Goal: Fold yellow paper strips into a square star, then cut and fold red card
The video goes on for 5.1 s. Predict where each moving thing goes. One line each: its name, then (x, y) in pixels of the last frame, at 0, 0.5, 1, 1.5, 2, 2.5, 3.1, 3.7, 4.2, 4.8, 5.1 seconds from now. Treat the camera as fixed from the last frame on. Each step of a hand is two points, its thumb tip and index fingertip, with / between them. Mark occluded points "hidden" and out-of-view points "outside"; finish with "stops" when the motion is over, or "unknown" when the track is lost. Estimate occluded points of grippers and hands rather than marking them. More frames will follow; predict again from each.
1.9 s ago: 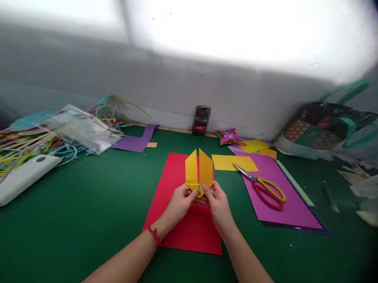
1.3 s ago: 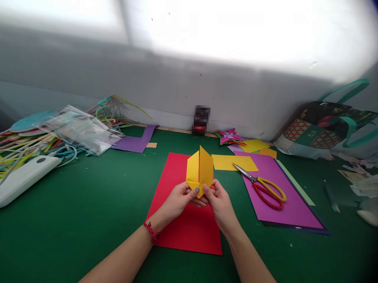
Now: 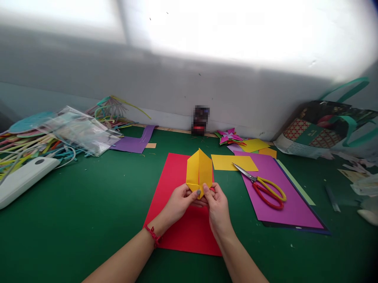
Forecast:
folded yellow paper star piece: (199, 173) (199, 172) (198, 172) (206, 181) (203, 178) stops
left hand: (202, 190)/(204, 189) (204, 194)/(206, 189) (202, 192)/(203, 190) (207, 203)/(210, 201) (202, 199)/(205, 200) (203, 199)/(206, 199) (206, 200)/(198, 217) (204, 198)/(194, 215) (201, 197)/(193, 215) (201, 196)/(191, 213) (200, 198)/(189, 213)
right hand: (205, 186)/(205, 187) (205, 186)/(205, 188) (204, 185)/(202, 182) (203, 190)/(203, 202) (206, 191)/(204, 206) (202, 191)/(207, 210) (204, 191)/(208, 208) (204, 191)/(211, 213) (206, 190)/(208, 204) (206, 189)/(210, 201) (205, 191)/(211, 206)

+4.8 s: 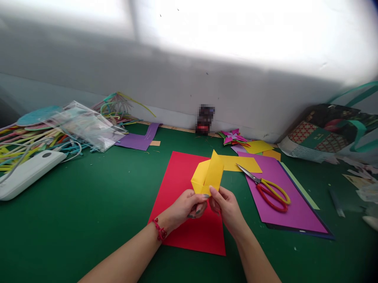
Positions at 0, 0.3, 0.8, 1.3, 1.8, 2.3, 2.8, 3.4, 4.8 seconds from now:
left hand: (208, 195)/(197, 211) (207, 197)/(195, 212) (207, 199)/(195, 215) (207, 197)/(196, 213) (207, 199)/(195, 214) (207, 198)/(197, 213) (207, 188)/(204, 201) (206, 193)/(199, 205) (207, 191)/(208, 194)
right hand: (212, 188)/(216, 201) (212, 190)/(217, 206) (212, 191)/(216, 210) (212, 190)/(217, 209) (212, 191)/(216, 214) (210, 190)/(213, 212) (214, 185)/(217, 205) (210, 191)/(213, 211) (208, 190)/(208, 199)

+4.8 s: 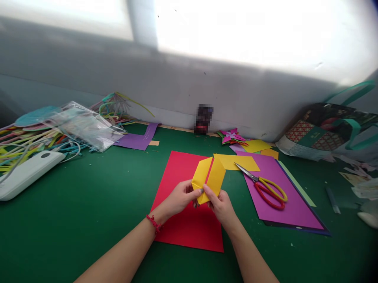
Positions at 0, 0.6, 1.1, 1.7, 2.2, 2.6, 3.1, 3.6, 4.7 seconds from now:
folded yellow paper star piece: (209, 178) (214, 176) (215, 175) (207, 174) (199, 175) (201, 176) (201, 180) (201, 191) (214, 184)
left hand: (205, 189)/(206, 192) (208, 193)/(212, 191) (208, 192)/(212, 192) (206, 191)/(207, 198) (202, 186)/(200, 201) (203, 186)/(200, 204) (199, 180)/(200, 180) (203, 193)/(205, 188) (203, 186)/(206, 193)
right hand: (206, 188)/(206, 197) (207, 188)/(210, 201) (206, 187)/(209, 201) (209, 186)/(212, 202) (209, 184)/(209, 204) (209, 185)/(212, 204) (207, 187)/(215, 205) (216, 183)/(215, 199) (232, 176)/(228, 179)

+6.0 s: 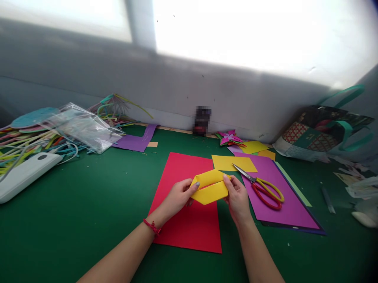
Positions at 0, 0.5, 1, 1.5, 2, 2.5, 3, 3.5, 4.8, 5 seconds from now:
folded yellow paper star piece: (210, 186) (210, 179) (208, 176) (205, 178) (203, 174) (204, 175) (212, 186) (206, 189) (204, 205) (204, 204)
left hand: (199, 184)/(200, 191) (199, 183)/(197, 192) (196, 179)/(199, 191) (197, 181)/(197, 186) (200, 184)/(203, 183) (206, 193)/(205, 185) (211, 201)/(211, 196) (207, 194)/(206, 193) (208, 198)/(206, 202) (208, 198)/(206, 202)
right hand: (225, 177)/(223, 182) (229, 177)/(219, 182) (208, 189)/(205, 191) (207, 191)/(203, 185) (209, 186)/(211, 184) (208, 186)/(210, 186) (214, 181)/(208, 181) (208, 183)/(201, 182) (214, 184)/(207, 189) (214, 185)/(209, 193)

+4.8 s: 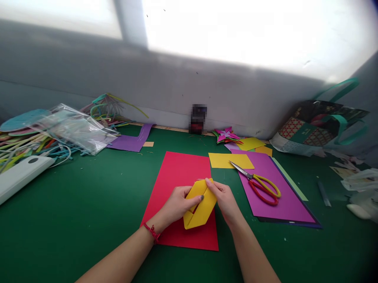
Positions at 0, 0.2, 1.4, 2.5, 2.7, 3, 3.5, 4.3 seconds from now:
folded yellow paper star piece: (200, 204) (200, 203) (205, 196) (204, 199) (204, 199) (200, 200) (195, 203) (205, 192)
left hand: (204, 197)/(201, 200) (203, 196)/(202, 200) (203, 191)/(205, 197) (201, 193)/(204, 204) (201, 193)/(204, 203) (200, 189)/(204, 195) (197, 186)/(200, 194) (203, 196)/(204, 201)
right hand: (209, 182)/(202, 188) (209, 183)/(204, 191) (218, 175)/(216, 187) (215, 178)/(217, 190) (215, 179)/(217, 191) (211, 179)/(212, 192) (206, 181)/(207, 194) (224, 179)/(218, 189)

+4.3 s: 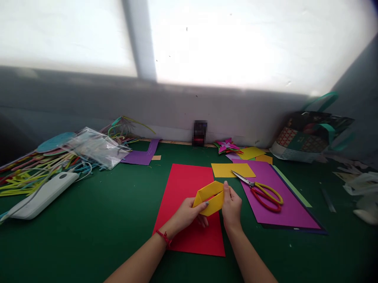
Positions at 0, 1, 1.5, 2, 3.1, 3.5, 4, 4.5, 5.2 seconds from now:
folded yellow paper star piece: (209, 198) (206, 182) (205, 184) (206, 190) (195, 187) (194, 186) (181, 176) (184, 176) (181, 171)
flat yellow paper strip: (233, 170) (233, 170) (233, 170) (233, 170) (232, 170) (230, 167) (219, 166) (215, 169) (225, 179)
left hand: (207, 202)/(209, 207) (186, 184)/(185, 172) (193, 185)/(195, 186) (195, 188)/(200, 194) (183, 184)/(183, 191) (182, 182)/(183, 189) (177, 177)/(177, 184) (177, 178)/(178, 180) (174, 174)/(173, 173)
right hand: (225, 186)/(221, 195) (218, 183)/(220, 180) (231, 180)/(217, 174) (220, 182)/(215, 187) (244, 168)/(253, 167) (242, 162)/(246, 160) (249, 173)/(238, 164) (240, 191)/(226, 178) (265, 191)/(255, 179)

